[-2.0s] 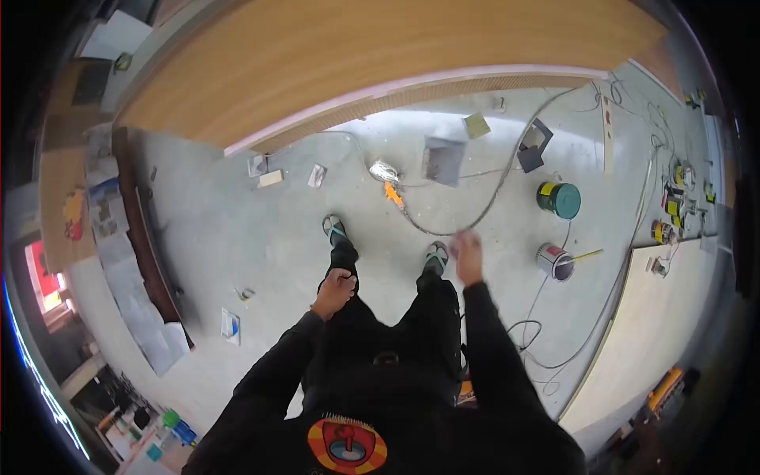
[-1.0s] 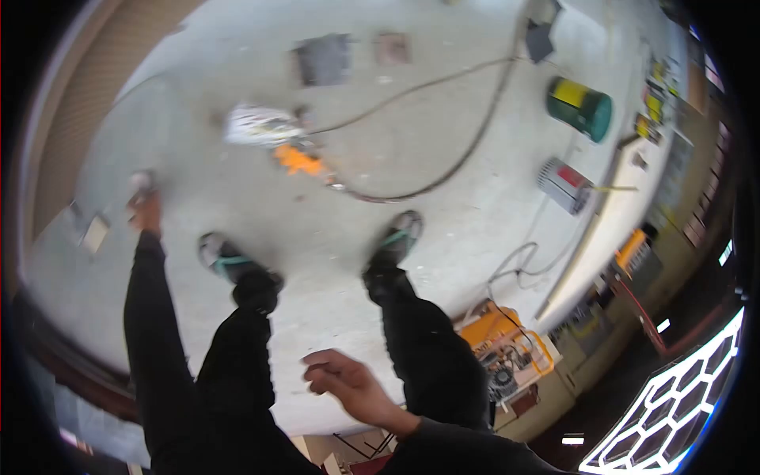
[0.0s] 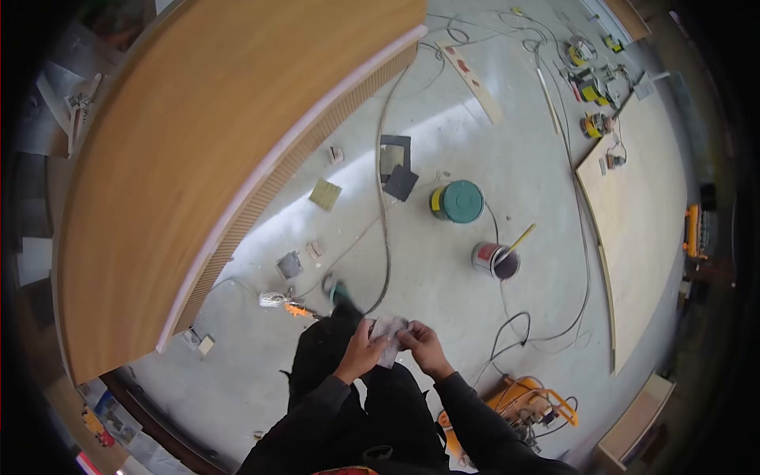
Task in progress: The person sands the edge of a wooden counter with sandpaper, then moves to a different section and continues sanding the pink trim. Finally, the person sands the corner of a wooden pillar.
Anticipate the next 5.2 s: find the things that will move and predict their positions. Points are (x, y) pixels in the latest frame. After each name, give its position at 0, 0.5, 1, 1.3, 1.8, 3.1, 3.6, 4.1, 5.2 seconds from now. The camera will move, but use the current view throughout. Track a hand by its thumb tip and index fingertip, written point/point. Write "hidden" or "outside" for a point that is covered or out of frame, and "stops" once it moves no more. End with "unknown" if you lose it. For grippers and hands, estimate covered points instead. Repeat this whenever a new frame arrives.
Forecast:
worn whitish sandpaper piece: (388, 338) (328, 1) outside outside (384, 95) (368, 110) (369, 125) (355, 104) (356, 104)
left hand: (385, 337)/(377, 323) (358, 212)/(363, 211) (358, 151)/(356, 155) (364, 108)/(360, 113) (378, 120)/(374, 114) (374, 104)/(369, 104) (377, 144)/(368, 132) (414, 171)/(411, 158) (415, 167)/(414, 155)
right hand: (400, 332)/(400, 335) (371, 200)/(373, 200) (369, 139)/(367, 138) (374, 101)/(369, 113) (387, 106)/(379, 112) (398, 80)/(392, 91) (359, 115)/(356, 121) (358, 93)/(359, 99) (352, 96)/(357, 101)

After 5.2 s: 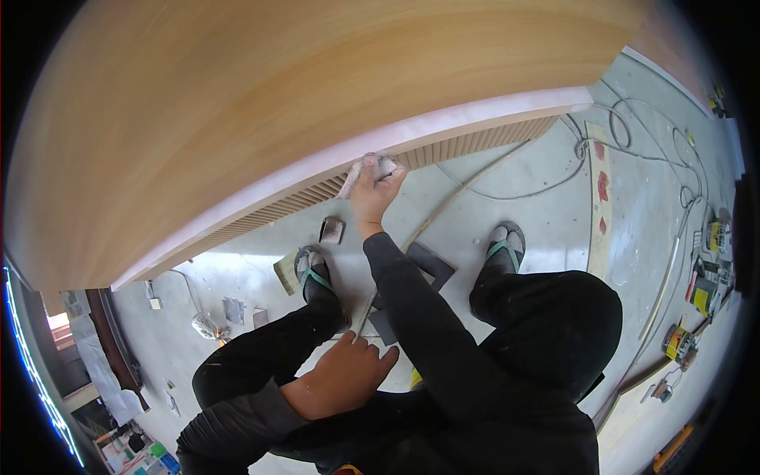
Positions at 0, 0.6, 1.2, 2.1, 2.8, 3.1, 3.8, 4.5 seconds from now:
worn whitish sandpaper piece: (366, 175) (367, 170) (358, 178) (352, 183) (362, 177) (359, 179) (382, 172) (363, 180)
left hand: (368, 378)/(390, 351) (367, 378)/(386, 347) (368, 377)/(385, 345) (367, 368)/(386, 341) (368, 374)/(368, 363) stops
right hand: (366, 155)/(382, 164) (377, 150)/(390, 156) (354, 164)/(375, 164) (355, 159)/(364, 163) (376, 157)/(376, 163) (364, 160)/(370, 164) (381, 156)/(386, 161) (363, 162)/(371, 165)

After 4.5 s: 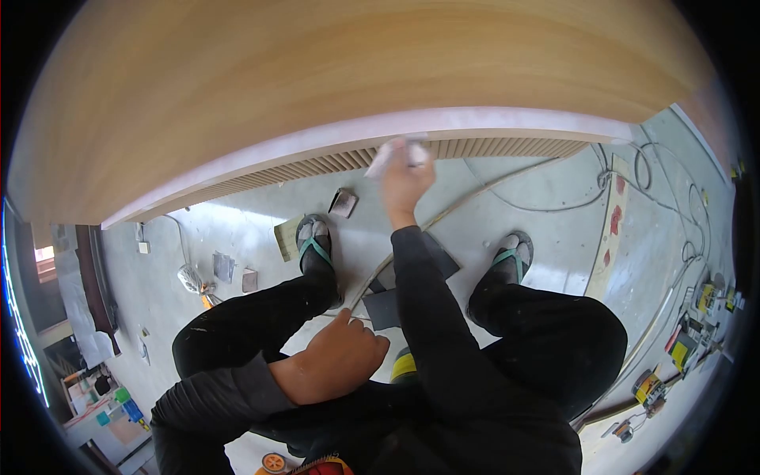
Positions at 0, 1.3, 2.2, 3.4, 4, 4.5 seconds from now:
worn whitish sandpaper piece: (394, 157) (398, 154) (414, 154) (418, 157) (414, 155) (362, 158)
right hand: (400, 138)/(406, 143) (401, 139)/(405, 143) (422, 138)/(422, 145) (433, 143)/(432, 148) (434, 141)/(433, 139) (402, 143)/(396, 143)

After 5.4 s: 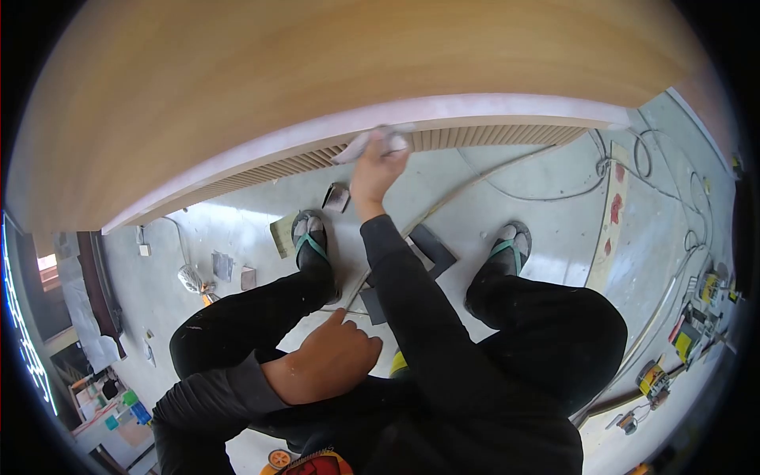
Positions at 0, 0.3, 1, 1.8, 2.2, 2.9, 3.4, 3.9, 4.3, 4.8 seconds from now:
worn whitish sandpaper piece: (369, 145) (358, 148) (399, 142) (384, 144) (392, 141) (378, 144) (384, 143) (405, 142) (381, 149) (388, 147)
right hand: (391, 129)/(395, 134) (368, 132)/(381, 137) (404, 127)/(414, 135) (381, 128)/(398, 135) (401, 126)/(414, 130) (380, 127)/(395, 134) (387, 124)/(401, 133) (414, 125)/(423, 134) (381, 134)/(394, 139) (385, 134)/(399, 141)

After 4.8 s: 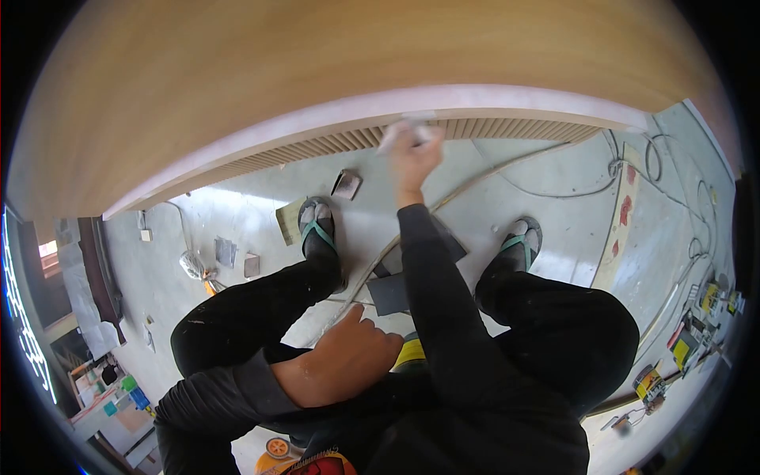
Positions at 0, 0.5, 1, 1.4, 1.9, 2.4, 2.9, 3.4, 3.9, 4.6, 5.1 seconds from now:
worn whitish sandpaper piece: (405, 134) (425, 132) (428, 132) (412, 132) (424, 129) (419, 132) (399, 133) (393, 134) (415, 127) (386, 137) (407, 130)
right hand: (403, 121)/(417, 129) (432, 117)/(441, 126) (424, 116)/(434, 123) (426, 118)/(435, 126) (434, 113)/(441, 123) (430, 116)/(434, 124) (402, 119)/(414, 127) (397, 113)/(409, 122) (418, 115)/(427, 125) (385, 118)/(396, 128) (417, 115)/(424, 124)

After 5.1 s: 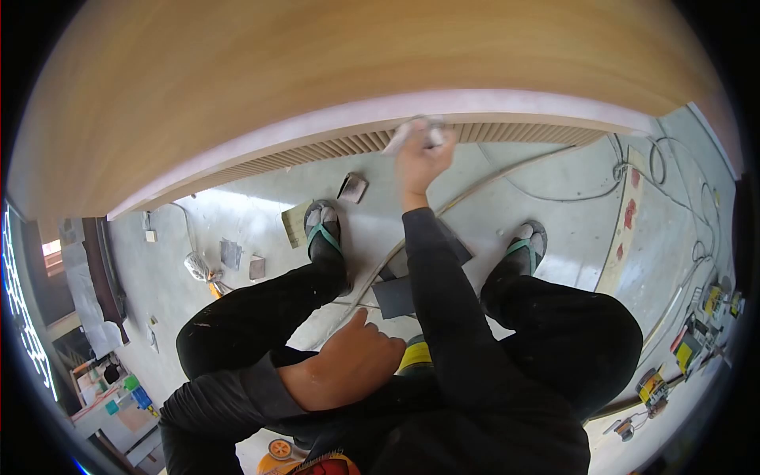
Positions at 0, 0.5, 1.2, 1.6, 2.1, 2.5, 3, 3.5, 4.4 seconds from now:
worn whitish sandpaper piece: (414, 134) (429, 136) (397, 142) (427, 136) (411, 140) (434, 136) (428, 138) (404, 143) (413, 136)
right hand: (425, 120)/(431, 128) (443, 122)/(440, 134) (394, 127)/(409, 134) (427, 121)/(435, 130) (406, 121)/(421, 129) (437, 123)/(442, 135) (421, 121)/(433, 133) (408, 127)/(416, 133) (415, 121)/(426, 131)

